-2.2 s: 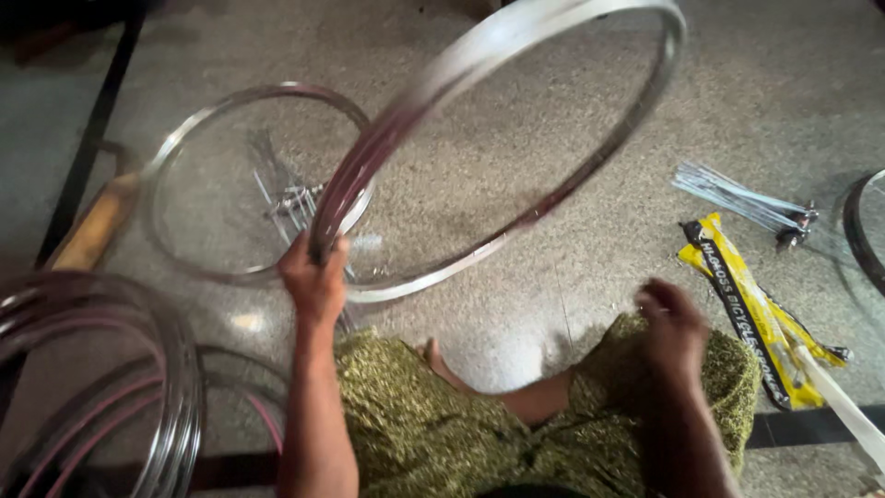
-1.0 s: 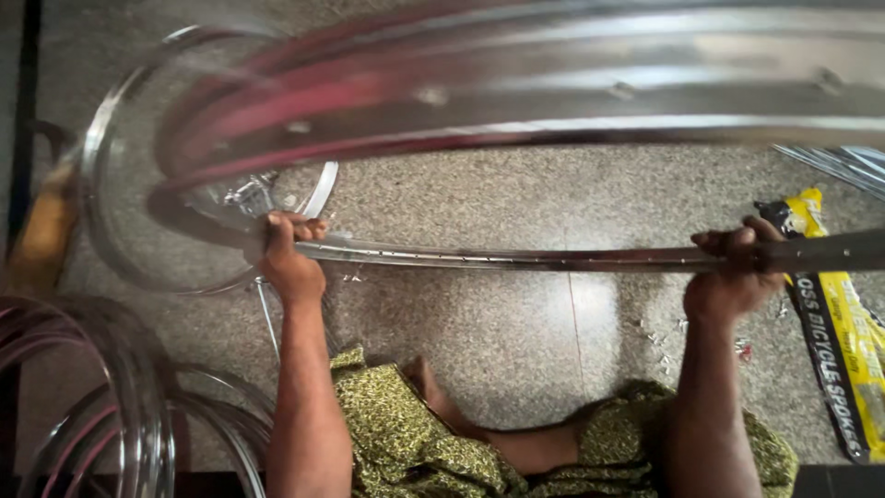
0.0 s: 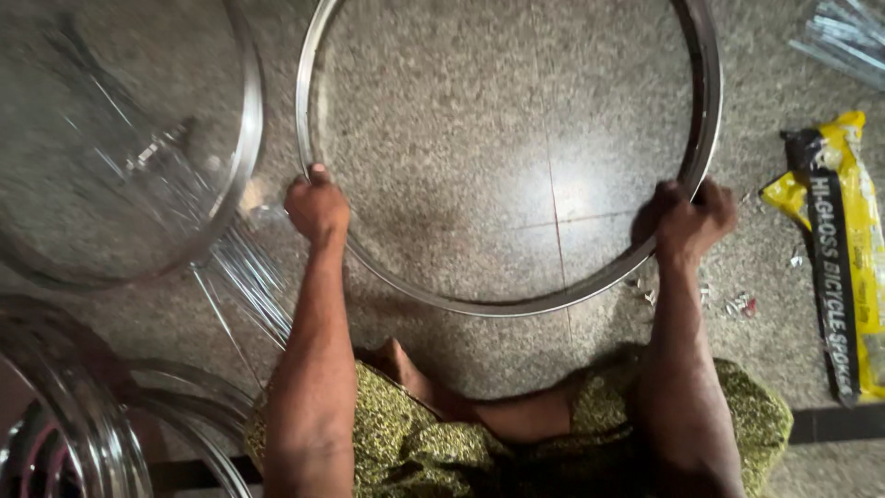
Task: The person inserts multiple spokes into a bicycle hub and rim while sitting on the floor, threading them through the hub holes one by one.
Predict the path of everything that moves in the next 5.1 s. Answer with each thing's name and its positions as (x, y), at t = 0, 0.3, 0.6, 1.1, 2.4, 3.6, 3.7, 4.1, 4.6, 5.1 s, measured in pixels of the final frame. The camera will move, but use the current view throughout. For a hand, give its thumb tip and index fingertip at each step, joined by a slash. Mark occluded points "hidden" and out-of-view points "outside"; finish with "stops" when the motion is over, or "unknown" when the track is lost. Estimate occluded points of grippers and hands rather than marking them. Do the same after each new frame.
chrome bicycle rim: (509, 113) (514, 110) (517, 116) (481, 134) (472, 185) (527, 156) stops
bicycle hub with spokes: (850, 41) (850, 41) (850, 41) (850, 41) outside outside outside outside (768, 411) (545, 170)
left hand: (320, 161)/(323, 182) (359, 192)/(331, 181) (445, 308)/(452, 305) (498, 321)/(497, 321) (523, 359)/(520, 349) (632, 342)/(617, 283) (834, 411)/(847, 291) unknown
right hand: (676, 190)/(687, 188) (692, 176)/(692, 176) (698, 178)/(704, 173) (681, 192)/(696, 175) (805, 105)/(787, 91) outside unknown

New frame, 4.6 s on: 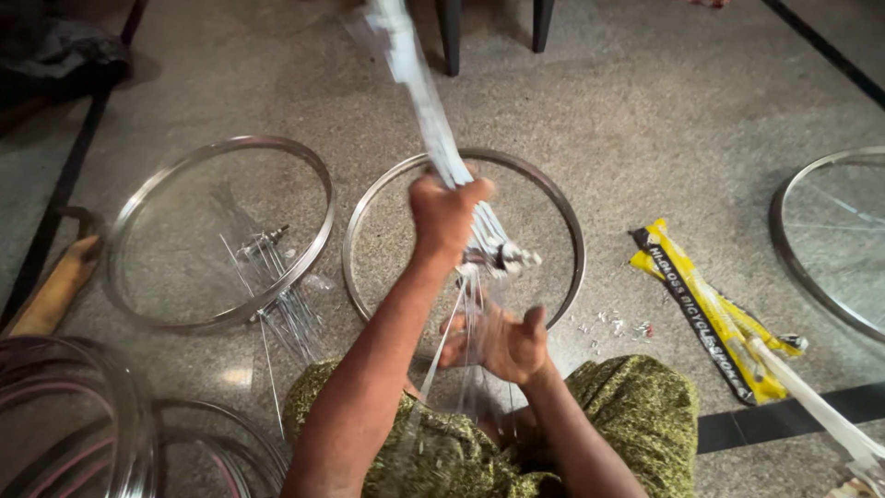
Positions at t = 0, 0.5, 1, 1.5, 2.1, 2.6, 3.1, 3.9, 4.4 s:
bicycle hub with spokes: (498, 257) (447, 247) (439, 248) (432, 250) (440, 246) (438, 238) (440, 235) stops
left hand: (487, 184)/(477, 179) (377, 258)/(378, 258) (388, 286)/(387, 283) (377, 284)/(376, 282) (422, 285)/(417, 288) (418, 268)/(417, 264) (442, 285)/(439, 293) (429, 291)/(422, 296) (446, 291)/(437, 287)
right hand: (548, 311)/(466, 287) (515, 292)/(514, 278) (469, 280)/(471, 260) (505, 281)/(506, 273) (478, 319)/(475, 316) (477, 320)/(470, 316) (473, 314)/(465, 311) (474, 307)/(464, 305) (474, 311)/(468, 314)

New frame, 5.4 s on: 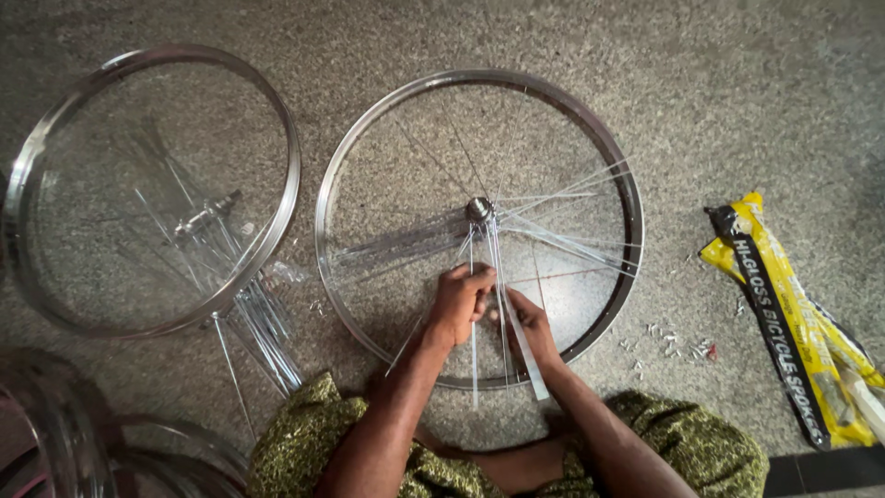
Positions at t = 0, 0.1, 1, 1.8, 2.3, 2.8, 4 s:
chrome bicycle rim: (478, 230) (478, 230) (478, 230) (479, 209) (493, 233) (480, 220) (462, 227)
left hand: (493, 273)/(494, 276) (491, 270)/(494, 275) (483, 264)/(491, 272) (469, 372)/(471, 368) (476, 388)/(484, 383) (473, 323)/(482, 316) (516, 405)/(532, 389)
right hand: (490, 314)/(493, 289) (488, 313)/(490, 288) (517, 308)/(500, 319) (516, 305)/(509, 308) (508, 313)/(504, 319) stops

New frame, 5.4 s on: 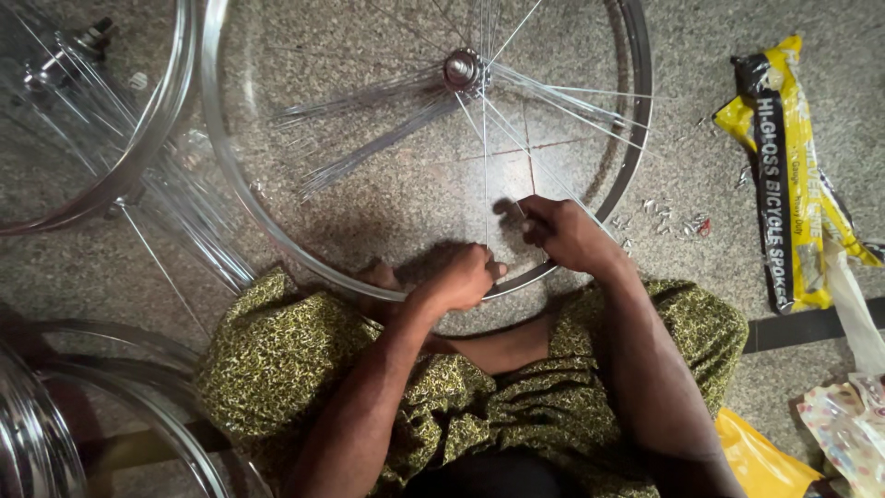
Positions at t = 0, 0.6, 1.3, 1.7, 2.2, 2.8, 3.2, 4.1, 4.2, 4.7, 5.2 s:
chrome bicycle rim: (426, 100) (432, 101) (432, 103) (436, 94) (435, 98) (431, 88) (449, 82) (446, 78) (447, 83) (443, 81) (452, 79)
small red scrap: (704, 227) (704, 227) (704, 227) (704, 227) (704, 227) hidden hidden hidden hidden (789, 220) (742, 264)
left hand: (503, 270)/(488, 283) (494, 272)/(484, 289) (502, 272)/(489, 284) (499, 262)/(487, 262) (505, 261)/(494, 271) (502, 257)/(493, 265) (508, 259)/(495, 256) stops
right hand: (528, 230)/(513, 216) (519, 216)/(504, 212) (517, 219)/(500, 218) (529, 233)/(530, 223) (638, 250)/(646, 228) (671, 237)/(708, 242) (733, 234)/(728, 238) (700, 186)/(717, 173) (691, 191)/(694, 185) (722, 215)/(740, 218) (681, 151)/(719, 128)

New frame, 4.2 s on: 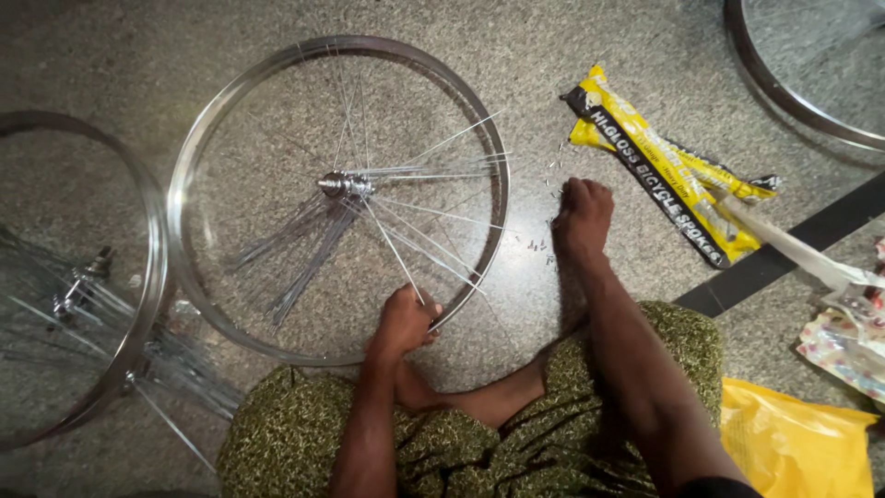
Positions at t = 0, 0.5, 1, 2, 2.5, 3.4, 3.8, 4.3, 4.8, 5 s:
handful of spoke nipples: (555, 221) (555, 221) (551, 212) (544, 255) (555, 253) (452, 339) (448, 337) (450, 333) (459, 338) (458, 328)
small red scrap: hidden (645, 183) (635, 226) stops
right hand: (566, 196)/(567, 191) (607, 202)/(623, 198) (536, 172)/(553, 146) (530, 243)/(530, 240) (570, 235)/(558, 221) (456, 334)/(454, 330) (454, 336)/(454, 332) (453, 331)/(454, 321) (470, 314)/(452, 318) (461, 323)/(453, 312)

